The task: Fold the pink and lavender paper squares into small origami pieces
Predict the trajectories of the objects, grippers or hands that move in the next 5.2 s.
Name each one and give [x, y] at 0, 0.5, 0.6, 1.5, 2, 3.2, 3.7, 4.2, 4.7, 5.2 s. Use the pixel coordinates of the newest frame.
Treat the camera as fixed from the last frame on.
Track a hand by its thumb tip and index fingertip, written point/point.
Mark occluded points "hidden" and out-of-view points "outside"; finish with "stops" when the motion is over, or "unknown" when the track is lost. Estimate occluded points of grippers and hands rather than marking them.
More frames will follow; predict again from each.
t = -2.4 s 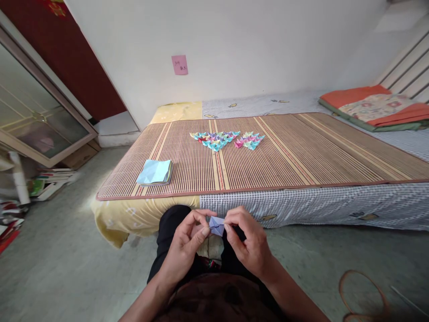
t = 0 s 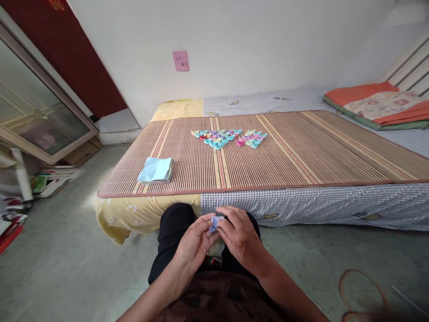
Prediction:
left hand: [214, 221]/[214, 216] [217, 218]/[216, 216] [215, 218]/[215, 217] [208, 214]/[214, 217] [211, 218]/[219, 220] [210, 216]/[218, 213] [212, 216]/[216, 214] [212, 218]/[216, 214] [205, 215]/[215, 210] [204, 215]/[214, 208]
right hand: [221, 224]/[217, 227] [223, 220]/[215, 215] [222, 220]/[215, 216] [223, 221]/[218, 220] [223, 217]/[219, 216] [217, 225]/[213, 226] [216, 223]/[210, 225] [216, 222]/[209, 222] [218, 223]/[212, 217] [222, 221]/[219, 226]

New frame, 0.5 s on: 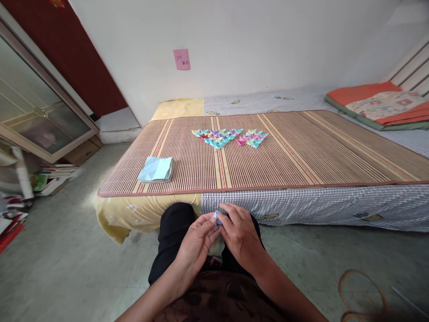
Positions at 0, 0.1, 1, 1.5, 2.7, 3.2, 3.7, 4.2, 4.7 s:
left hand: [217, 218]/[216, 216] [216, 218]/[216, 217] [208, 214]/[215, 217] [211, 218]/[219, 220] [211, 216]/[219, 213] [212, 216]/[217, 214] [213, 218]/[217, 214] [206, 215]/[215, 210] [204, 215]/[214, 208]
right hand: [223, 221]/[215, 215] [222, 221]/[216, 217] [223, 221]/[218, 221] [224, 217]/[219, 216] [217, 225]/[213, 227] [217, 224]/[210, 225] [216, 223]/[210, 222] [218, 224]/[212, 217] [222, 221]/[219, 226]

